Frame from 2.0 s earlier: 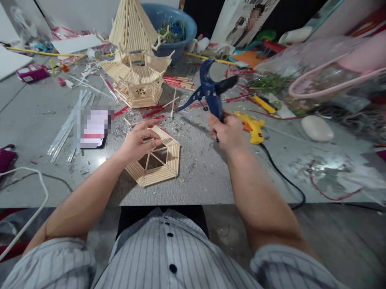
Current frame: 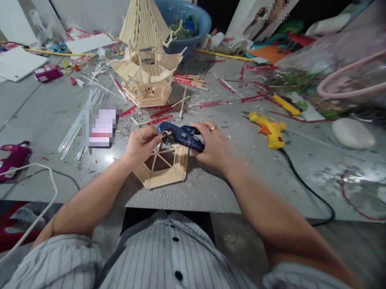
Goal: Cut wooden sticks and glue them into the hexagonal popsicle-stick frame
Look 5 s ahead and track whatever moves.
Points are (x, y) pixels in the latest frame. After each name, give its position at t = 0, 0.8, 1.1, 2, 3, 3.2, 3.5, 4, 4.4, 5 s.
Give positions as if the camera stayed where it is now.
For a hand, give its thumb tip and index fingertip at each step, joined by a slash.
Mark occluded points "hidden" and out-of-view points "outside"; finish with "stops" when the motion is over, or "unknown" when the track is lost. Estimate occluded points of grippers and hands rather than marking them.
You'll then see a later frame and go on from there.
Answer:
blue pipe cutter: (180, 135) (179, 136) (179, 136) (179, 136) (177, 135) (190, 123) stops
short wooden stick: (163, 136) (163, 136) (164, 136) (163, 136) (165, 135) (169, 147) (169, 160) stops
left hand: (166, 136)/(161, 142) (167, 138)/(165, 142) (168, 139)/(165, 143) (165, 139)/(164, 144) (165, 136)/(163, 144) (168, 144)/(165, 150) (167, 161)/(166, 164) (169, 166)/(169, 170) (168, 166)/(167, 171) (166, 168)/(167, 173)
right hand: (193, 148)/(187, 128) (191, 150)/(185, 132) (192, 151)/(184, 134) (192, 151)/(186, 135) (188, 150)/(190, 144) (196, 140)/(197, 133) stops

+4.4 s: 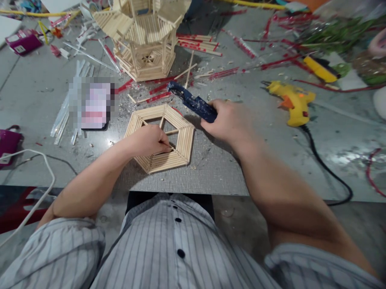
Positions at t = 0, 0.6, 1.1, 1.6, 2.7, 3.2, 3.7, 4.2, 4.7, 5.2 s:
blue pipe cutter: (193, 101) (193, 101) (193, 102) (197, 95) (262, 63) (266, 61) (233, 70) (188, 109) (184, 114) (183, 114)
short wooden stick: (171, 145) (170, 145) (171, 145) (171, 141) hidden hidden (171, 119) (169, 111) (166, 112) (165, 113)
left hand: (168, 149)/(168, 154) (167, 151)/(168, 156) (167, 152)/(166, 156) (170, 142)/(167, 148) (183, 140)/(183, 142) (186, 148)/(184, 151) (172, 120)/(170, 124) (168, 114)/(163, 119) (167, 114)/(160, 121) (168, 115)/(160, 123)
right hand: (197, 119)/(203, 114) (199, 117)/(202, 111) (200, 118)/(202, 112) (204, 116)/(204, 105) (231, 81)/(218, 96) (242, 77)/(213, 97) (212, 108)/(217, 84) (198, 124)/(197, 97) (196, 127)/(192, 109) (195, 129)/(192, 112)

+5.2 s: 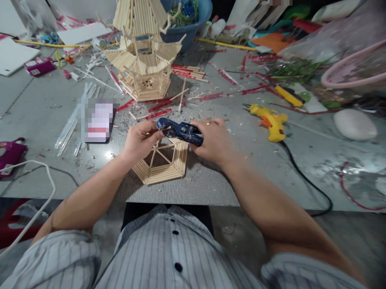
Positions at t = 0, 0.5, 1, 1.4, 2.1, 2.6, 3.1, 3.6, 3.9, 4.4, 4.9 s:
right hand: (190, 143)/(187, 129) (191, 144)/(187, 131) (190, 144)/(188, 133) (190, 144)/(192, 139) (190, 138)/(191, 124) (188, 142)/(187, 127) (189, 143)/(187, 128) (188, 143)/(188, 133) (187, 143)/(186, 127) (188, 143)/(187, 126) (188, 144)/(187, 132)

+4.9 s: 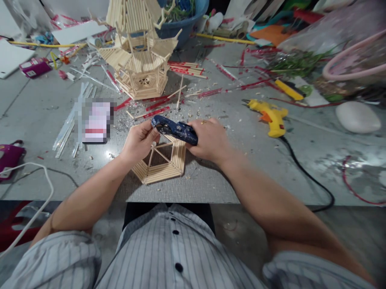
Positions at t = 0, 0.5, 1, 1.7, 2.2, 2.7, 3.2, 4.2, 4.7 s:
blue pipe cutter: (175, 128) (175, 129) (182, 121) (189, 116) (187, 117) (185, 118) (185, 119) (178, 127) (177, 129)
short wooden stick: (158, 128) (159, 129) (164, 133) (168, 156) (167, 158) (167, 159) (167, 159) (162, 128) (160, 129)
left hand: (161, 128)/(156, 139) (163, 128)/(156, 140) (163, 129)/(160, 140) (167, 160)/(166, 164) (166, 161)/(165, 166) (165, 162)/(164, 167) (164, 162)/(163, 166) (160, 132)/(160, 134) (159, 133)/(162, 135)
right hand: (186, 142)/(185, 130) (186, 142)/(188, 136) (188, 136)/(191, 135) (193, 131)/(195, 125) (192, 133)/(195, 127) (191, 134)/(194, 127) (190, 133)/(193, 125) (186, 139)/(187, 122) (186, 140)/(186, 125)

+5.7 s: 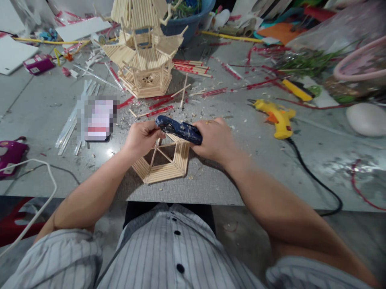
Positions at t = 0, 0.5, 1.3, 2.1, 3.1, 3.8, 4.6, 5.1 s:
blue pipe cutter: (179, 129) (178, 128) (188, 119) (186, 122) (186, 123) (185, 123) (186, 121) (192, 118)
short wooden stick: (163, 129) (165, 130) (169, 156) stops
left hand: (161, 133)/(163, 138) (166, 131)/(163, 138) (167, 159)/(167, 161) (167, 162)/(166, 164) stops
right hand: (190, 142)/(190, 133) (189, 141)/(193, 136) (195, 133)/(196, 121) (190, 134)/(194, 122) (189, 135)/(192, 123) (190, 135)/(193, 122) (191, 134)/(193, 121) (189, 130)/(202, 117)

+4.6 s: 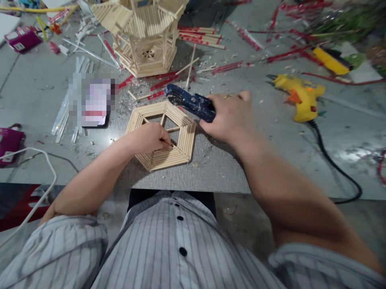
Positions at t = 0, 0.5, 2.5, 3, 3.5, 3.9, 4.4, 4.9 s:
blue pipe cutter: (191, 102) (198, 98) (202, 97) stops
short wooden stick: (171, 144) (172, 144) (169, 143) (168, 144) (169, 143) (171, 131) (153, 99) (153, 100)
yellow hot glue gun: (301, 93) (301, 93) hidden (289, 94) (313, 67) (366, 18) (244, 69) (219, 100)
left hand: (169, 148)/(168, 151) (167, 150)/(169, 152) (164, 146)/(164, 147) (164, 151)/(162, 150) (164, 151)/(161, 151) (168, 138)/(165, 140) (157, 102)/(152, 106) (154, 97)/(150, 103)
right hand: (196, 117)/(199, 102) (194, 113)/(209, 98) unknown

